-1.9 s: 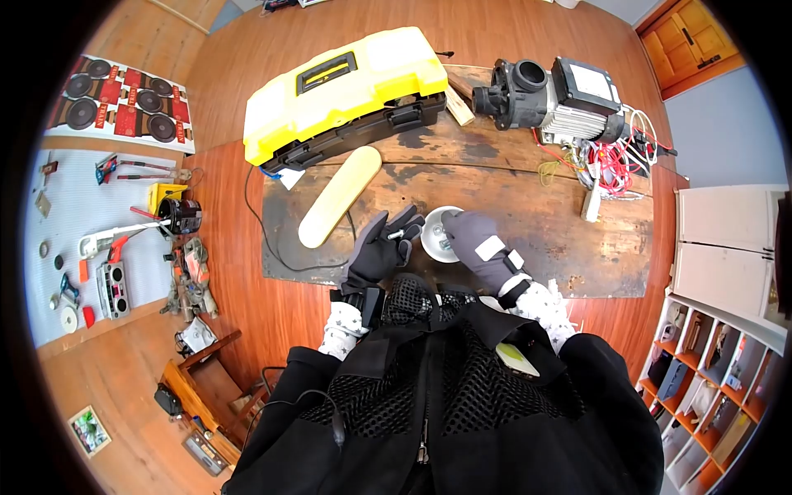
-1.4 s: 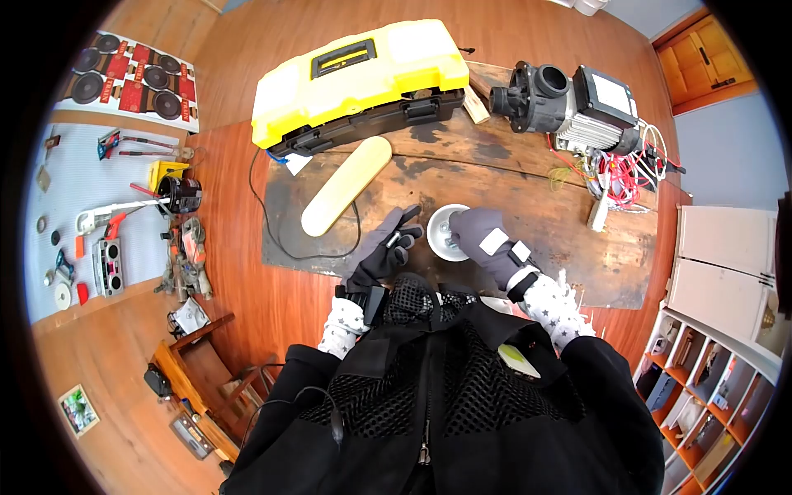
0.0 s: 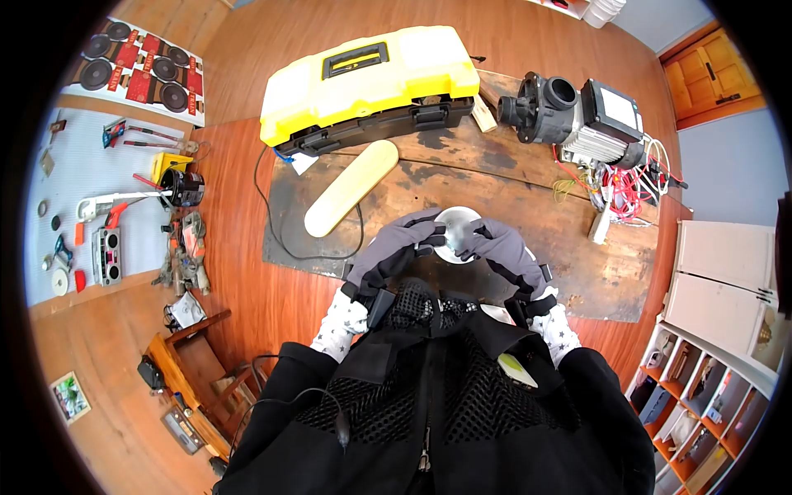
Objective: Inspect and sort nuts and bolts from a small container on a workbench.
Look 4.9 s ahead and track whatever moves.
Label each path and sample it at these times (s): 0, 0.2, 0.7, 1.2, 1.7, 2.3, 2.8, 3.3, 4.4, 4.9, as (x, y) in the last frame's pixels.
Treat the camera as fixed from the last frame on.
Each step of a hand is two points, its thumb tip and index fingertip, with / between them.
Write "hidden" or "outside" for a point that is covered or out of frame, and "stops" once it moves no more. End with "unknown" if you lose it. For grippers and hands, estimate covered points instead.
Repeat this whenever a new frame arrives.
left hand: (427, 222)/(435, 208) (437, 220)/(442, 208) (423, 224)/(430, 210) (431, 218)/(441, 209) (431, 230)/(442, 230) (416, 216)/(430, 237) stops
right hand: (468, 234)/(462, 234) (468, 228)/(469, 226) (479, 225)/(478, 215) (431, 241)/(440, 231) (490, 228)/(489, 220) (469, 227)/(467, 216) (455, 227)/(455, 222) (456, 237)/(458, 232) (457, 221)/(459, 221) (471, 243)/(465, 227)

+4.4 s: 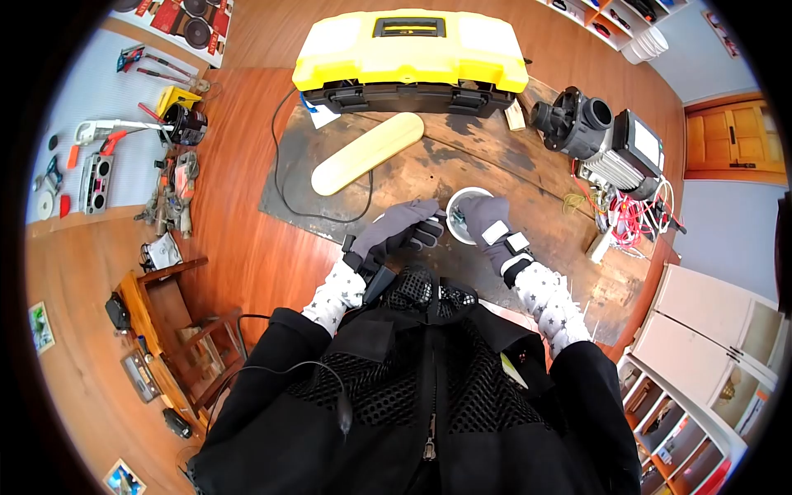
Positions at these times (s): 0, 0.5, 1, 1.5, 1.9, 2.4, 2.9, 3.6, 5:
left hand: (434, 202)/(441, 216) (431, 199)/(441, 213) (435, 196)/(441, 210) (435, 197)/(441, 211) (437, 198)/(445, 212) (438, 197)/(444, 211) (434, 198)/(442, 211) (438, 200)/(445, 213) (492, 186)/(501, 197)
right hand: (468, 209)/(469, 210) (481, 233)/(478, 216) (467, 243)/(467, 231) (461, 250)/(467, 236) (471, 248)/(473, 229) (477, 241)/(471, 233) (471, 250)/(470, 237) (467, 255)/(464, 246) (501, 209)/(487, 199)

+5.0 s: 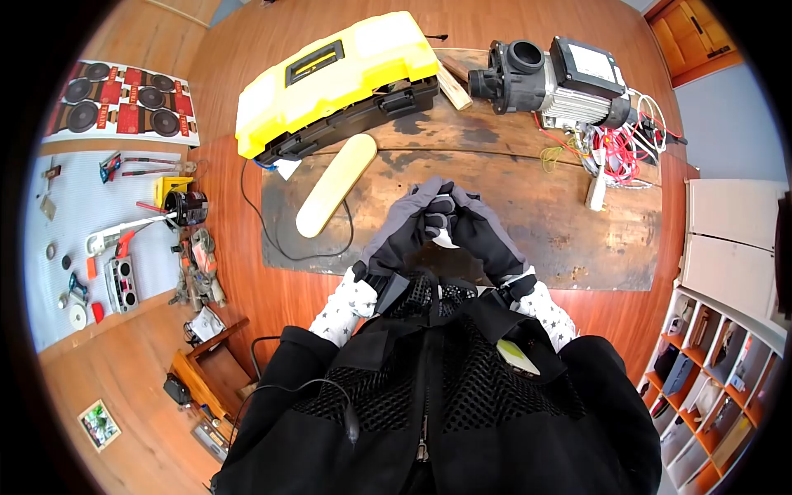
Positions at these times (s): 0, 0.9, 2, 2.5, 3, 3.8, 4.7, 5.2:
silver bolt: hidden hidden hidden (446, 219) (450, 216) hidden (427, 217) (435, 217)
small silver nut: hidden hidden hidden (458, 219) (461, 216) hidden (436, 218) (442, 218)
left hand: (436, 178)/(454, 185) (424, 187)/(452, 191) (416, 189)/(449, 190) (430, 210)/(445, 212) (427, 205)/(450, 203) (448, 206)/(466, 209) (406, 210)/(411, 210) (419, 219)/(422, 207)
right hand: (457, 197)/(441, 192) (459, 201)/(455, 190) (453, 206)/(453, 187) (450, 227)/(447, 191) (461, 221)/(452, 188) (463, 194)/(449, 225) (449, 218)/(456, 186) (445, 220)/(443, 195)

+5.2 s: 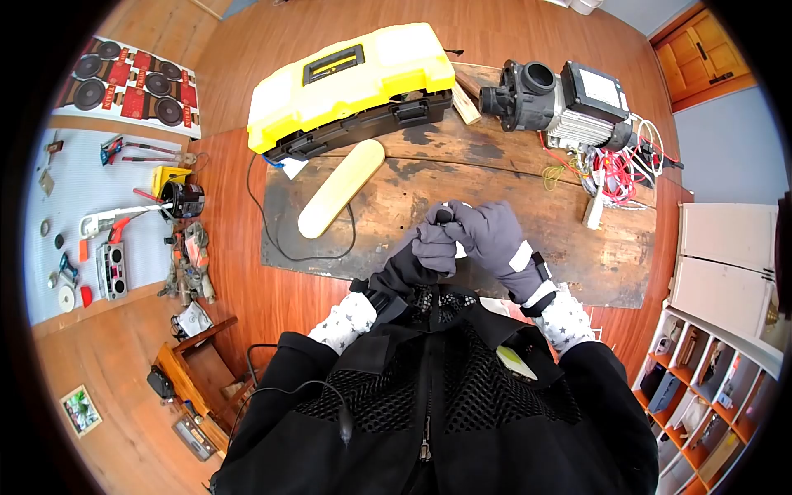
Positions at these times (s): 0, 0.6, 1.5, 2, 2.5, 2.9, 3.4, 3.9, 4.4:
left hand: (428, 226)/(433, 214) (445, 202)/(459, 213) (432, 203)/(443, 214) (435, 209)/(434, 212) (434, 226)/(424, 230) (446, 201)/(451, 221) (465, 256)/(470, 260) (419, 202)/(423, 219) (425, 199)/(442, 216)
right hand: (452, 229)/(452, 205) (461, 202)/(451, 234) (477, 208)/(473, 205) (462, 232)/(457, 199) (447, 221)/(453, 207) (461, 204)/(451, 216) (459, 260)/(450, 250) (481, 216)/(464, 233) (447, 234)/(457, 210)

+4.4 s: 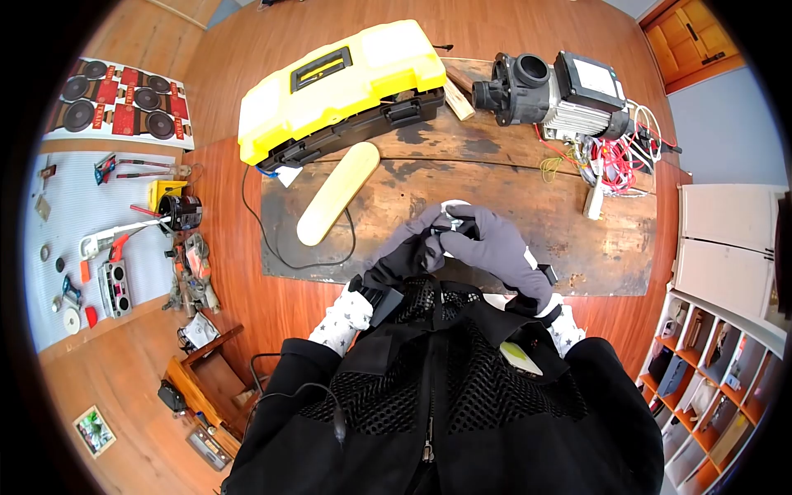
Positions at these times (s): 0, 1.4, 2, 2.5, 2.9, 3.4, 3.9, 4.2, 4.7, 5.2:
left hand: (423, 202)/(441, 219) (470, 249)/(446, 247) (462, 248)/(444, 245) (462, 245)/(445, 243) (463, 249)/(444, 248) (460, 252)/(440, 248) (463, 250)/(442, 247) (459, 241)/(441, 239) stops
right hand: (447, 237)/(456, 212) (463, 224)/(449, 231) (464, 223)/(458, 240) (460, 232)/(453, 247) (464, 228)/(452, 239) (464, 223)/(452, 235) (456, 240)/(455, 250) (467, 215)/(453, 231) (460, 224)/(455, 240) (469, 213)/(462, 237)

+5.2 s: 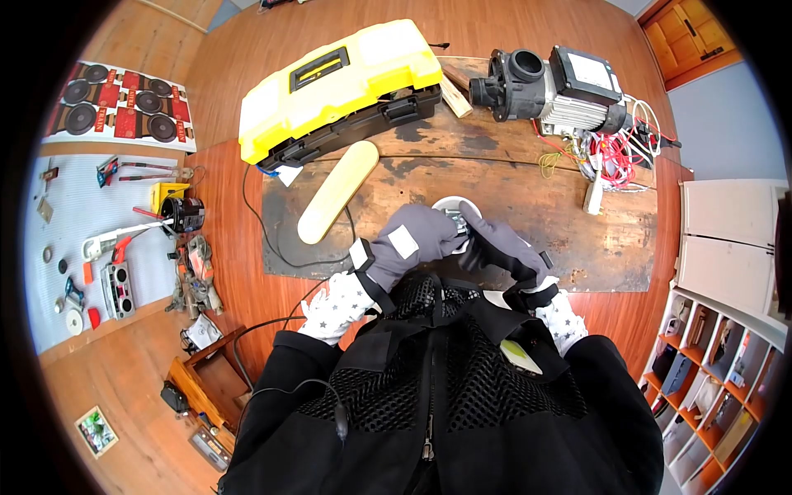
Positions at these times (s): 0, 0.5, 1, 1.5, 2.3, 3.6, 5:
left hand: (459, 238)/(441, 235) (464, 231)/(449, 234) (434, 211)/(413, 228) (441, 207)/(432, 228) (438, 209)/(427, 228) (439, 213)/(430, 232) (461, 220)/(463, 208)
right hand: (466, 207)/(461, 232) (465, 214)/(462, 222) (490, 204)/(496, 205) (485, 207)/(484, 192) (485, 209)/(487, 186) (484, 211)/(488, 187) (505, 244)/(485, 223)

